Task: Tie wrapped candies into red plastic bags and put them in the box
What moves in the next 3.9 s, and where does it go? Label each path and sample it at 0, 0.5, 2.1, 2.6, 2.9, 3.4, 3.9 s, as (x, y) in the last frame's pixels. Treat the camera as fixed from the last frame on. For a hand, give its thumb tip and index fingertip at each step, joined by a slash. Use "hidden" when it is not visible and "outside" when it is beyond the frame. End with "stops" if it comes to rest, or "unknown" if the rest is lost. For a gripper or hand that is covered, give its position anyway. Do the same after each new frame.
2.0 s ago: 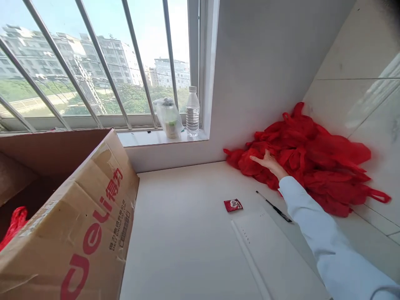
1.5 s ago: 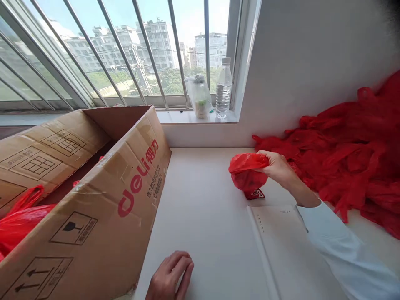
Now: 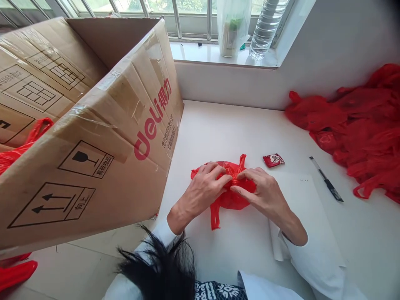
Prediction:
red plastic bag of candies: (230, 186) (231, 186) (218, 192) (236, 196) (236, 195) (229, 199) (233, 199)
left hand: (231, 184)/(231, 183) (206, 188)/(201, 175) (183, 203)/(185, 225) (165, 221)/(195, 206) (200, 212)/(203, 171) (204, 221)/(197, 168) (204, 220)/(201, 171)
right hand: (235, 185)/(238, 186) (267, 192)/(265, 169) (253, 190)/(244, 199) (275, 210)/(267, 194) unknown

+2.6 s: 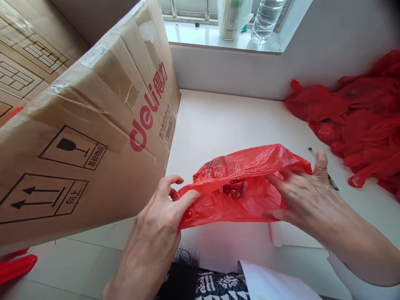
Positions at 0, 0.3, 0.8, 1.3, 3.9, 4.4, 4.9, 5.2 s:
red plastic bag of candies: (236, 187) (238, 186) (230, 190) (233, 189) (231, 195) (227, 193) (265, 203) (219, 214)
left hand: (165, 213)/(196, 197) (202, 203)/(204, 162) (206, 212)/(198, 158) (206, 211)/(202, 161) unknown

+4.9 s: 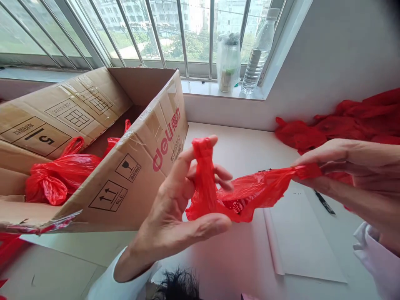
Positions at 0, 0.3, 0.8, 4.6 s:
red plastic bag of candies: (241, 196) (217, 204) (225, 211) hidden
left hand: (235, 219)/(212, 141) (254, 212)/(255, 227) (228, 184)/(239, 194) unknown
right hand: (299, 174)/(300, 168) (258, 242)/(242, 223) (255, 200)/(253, 204) (97, 87)/(104, 92)

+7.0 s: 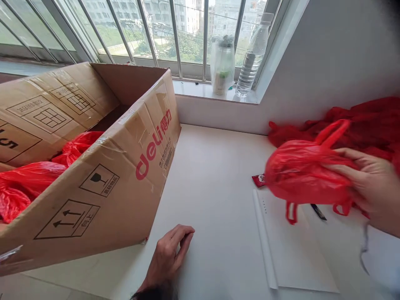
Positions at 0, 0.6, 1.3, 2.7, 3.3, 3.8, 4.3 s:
red plastic bag of candies: hidden (217, 203) (212, 199) (223, 185) (229, 190) (219, 191) (210, 203)
left hand: (190, 234)/(194, 236) (216, 191)/(210, 173) (205, 199)/(217, 196) (177, 181)/(179, 181) (188, 187)/(192, 174) (170, 195)/(173, 201) (166, 201)/(155, 180)

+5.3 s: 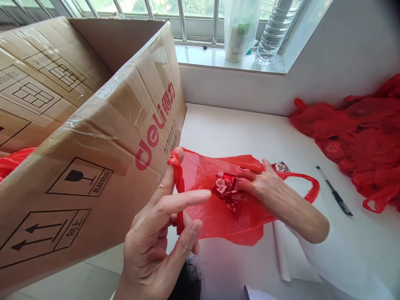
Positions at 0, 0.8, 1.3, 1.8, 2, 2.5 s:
red plastic bag of candies: (226, 198) (234, 211) (238, 203) (285, 207) (295, 216) (264, 229)
left hand: (200, 217)/(207, 198) (183, 215)/(182, 189) unknown
right hand: (247, 182)/(237, 189) (297, 221)/(277, 202) (361, 211)/(341, 200) unknown

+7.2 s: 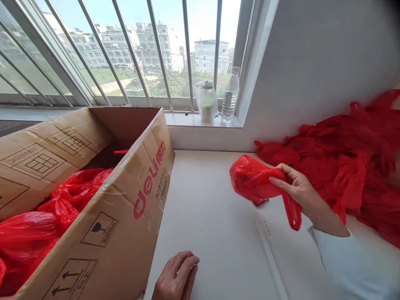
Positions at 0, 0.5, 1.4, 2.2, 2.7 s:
red plastic bag of candies: (256, 180) (215, 253) (224, 248) (231, 248) (239, 255)
left hand: (190, 264)/(197, 256) (209, 248)/(211, 245) (222, 258)/(229, 244) (203, 261)/(204, 262) outside
right hand: (271, 180)/(273, 182) (237, 236)/(230, 235) (236, 245)/(225, 235) (255, 219)/(260, 224) unknown

